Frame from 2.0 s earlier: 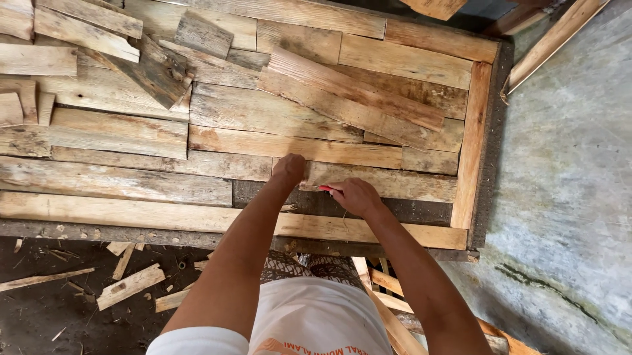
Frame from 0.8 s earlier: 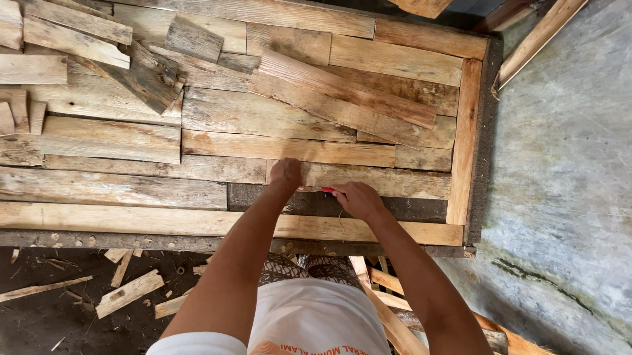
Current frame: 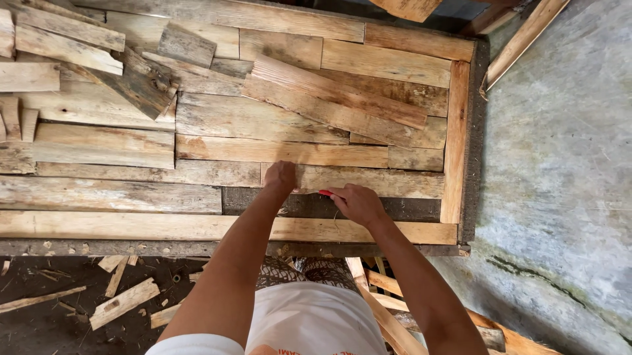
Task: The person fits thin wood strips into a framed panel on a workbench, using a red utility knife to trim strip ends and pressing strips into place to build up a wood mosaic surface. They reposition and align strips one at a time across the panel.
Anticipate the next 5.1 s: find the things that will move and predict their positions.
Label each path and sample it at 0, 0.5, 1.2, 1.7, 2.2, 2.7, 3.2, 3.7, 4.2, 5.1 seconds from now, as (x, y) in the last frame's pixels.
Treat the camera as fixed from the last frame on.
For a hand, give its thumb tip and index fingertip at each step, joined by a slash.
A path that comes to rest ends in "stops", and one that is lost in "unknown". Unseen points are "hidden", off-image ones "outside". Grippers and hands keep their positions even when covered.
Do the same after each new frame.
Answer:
red utility knife: (325, 192) (320, 192) (324, 191) (331, 191) (349, 200) (336, 201) (339, 205) (331, 203) (328, 202) (344, 205)
left hand: (298, 190)/(287, 179) (297, 189)/(285, 179) (297, 189)/(286, 179) (296, 186)/(287, 179) (297, 188)/(289, 180) (298, 190)/(293, 175) (308, 187)/(291, 172) (309, 211)/(322, 191) (311, 216)/(321, 190) (315, 214)/(322, 191)
right hand: (333, 197)/(330, 189) (328, 196)/(325, 188) (331, 193)/(329, 187) (338, 196)/(336, 189) (354, 210)/(352, 195) (344, 210)/(341, 194) (340, 217)/(344, 197) (330, 225)/(336, 198) (326, 222)/(335, 195) (342, 223)/(351, 199)

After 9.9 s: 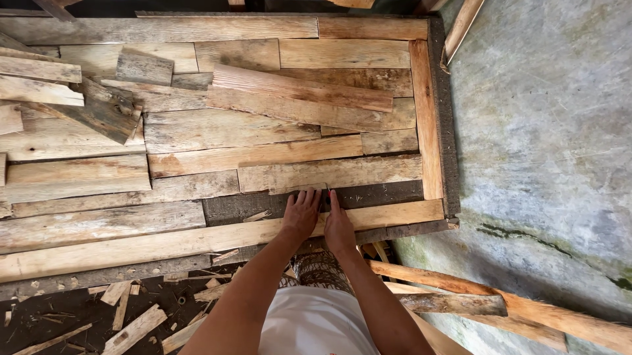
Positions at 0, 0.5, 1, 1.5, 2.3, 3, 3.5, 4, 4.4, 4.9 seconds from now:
red utility knife: (329, 198) (329, 198) (328, 196) (328, 198) (344, 170) (344, 171) (344, 171) (344, 171) (344, 172) (342, 176)
thin wood sliver: hidden hidden hidden hidden (294, 188) (292, 189) (299, 189) (316, 186) (285, 212) (261, 214)
left hand: (315, 216)/(318, 188) (316, 214)/(318, 188) (315, 213)/(317, 188) (316, 213)/(317, 187) (296, 207)/(283, 191) (278, 193)/(271, 196) (285, 191)/(281, 189) (315, 187)/(312, 187) (266, 197)/(265, 197) (263, 216)/(252, 214)
right hand: (329, 216)/(335, 191) (329, 215)/(334, 191) (329, 215)/(333, 189) (330, 217)/(334, 192) (345, 179)/(347, 174) (344, 181)/(346, 175) (344, 180)/(347, 175) (345, 180)/(347, 175) (343, 180)/(345, 176) (341, 185)/(344, 179)

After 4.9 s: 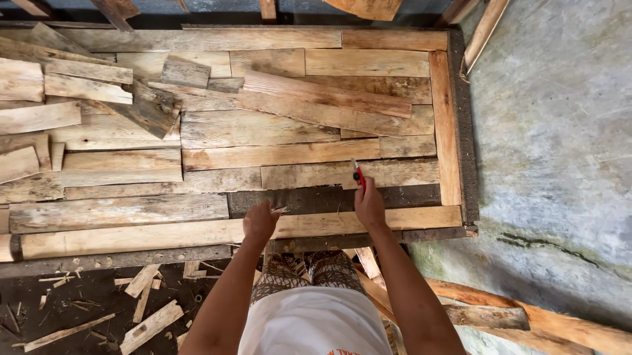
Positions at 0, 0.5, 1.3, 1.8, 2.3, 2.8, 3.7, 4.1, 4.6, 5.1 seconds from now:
red utility knife: (359, 177) (337, 201) (337, 225) (347, 198) (347, 190) (356, 182) (355, 183) (359, 186) (360, 183) (362, 181)
left hand: (281, 212)/(270, 210) (283, 211)/(273, 207) (310, 254)/(303, 244) (318, 216)/(312, 188) (302, 210)/(292, 188) (283, 187)/(261, 169) (279, 189)/(261, 169) (285, 190)/(266, 168) (286, 195)/(275, 175) (285, 197)/(277, 174)
right hand: (358, 186)/(362, 180) (332, 212)/(342, 208) (330, 233)/(335, 233) (347, 207)/(350, 199) (349, 200)/(350, 191) (359, 192)/(362, 181) (358, 193)/(360, 183) (361, 194)/(363, 186) (361, 192)/(364, 180) (364, 188)/(366, 178)

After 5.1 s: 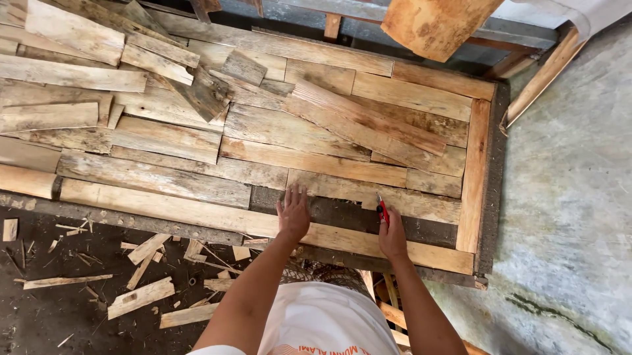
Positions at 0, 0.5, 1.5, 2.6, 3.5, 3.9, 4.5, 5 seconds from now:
red utility knife: (383, 211) (378, 208) (341, 185) (323, 203) (311, 234) (316, 236) (318, 221) (310, 197)
left hand: (305, 209)/(304, 185) (293, 207)/(300, 186) (278, 189)/(297, 174) (266, 248)/(263, 243) (255, 254)/(255, 252) (270, 235)/(268, 229) (272, 220)/(267, 212) (249, 192)/(249, 184)
right hand: (384, 219)/(388, 209) (377, 216)/(381, 206) (340, 195)/(344, 188) (323, 210)/(326, 201) (311, 244)/(313, 236) (319, 243)/(319, 236) (315, 228)/(322, 228) (305, 202)/(312, 200)

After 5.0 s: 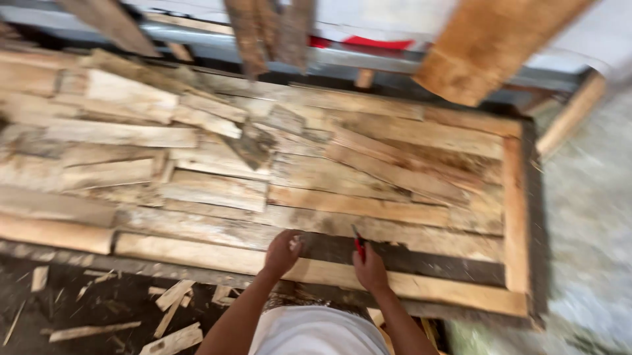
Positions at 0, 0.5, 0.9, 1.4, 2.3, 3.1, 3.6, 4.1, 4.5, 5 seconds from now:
red utility knife: (359, 246) (296, 210) (271, 198) (251, 178) (189, 175) (212, 166) (313, 168) (371, 214) (412, 261) (424, 262)
long pale wood strip: (122, 133) (122, 133) (122, 133) (122, 133) (122, 133) (128, 149) (262, 138) (304, 208) (338, 253) (349, 259)
short pale wood strip: (109, 174) (109, 174) (109, 174) (109, 174) (113, 199) (143, 184) (174, 170) (165, 163) stops
left hand: (302, 243)/(301, 234) (241, 211)/(238, 205) (223, 199)/(219, 192) (207, 181)/(204, 177) (146, 194)/(132, 209) (180, 187)/(183, 192) (208, 173)/(199, 177) (247, 192)/(246, 187) (286, 239)/(282, 236) (299, 252)/(293, 249)
right hand: (356, 251)/(361, 248) (288, 211)/(294, 211) (264, 202)/(265, 200) (243, 182)/(246, 181) (179, 180)/(182, 181) (200, 174)/(205, 177) (301, 167)/(303, 172) (355, 218)/(359, 212) (398, 263)/(400, 263) (413, 266)/(413, 261)

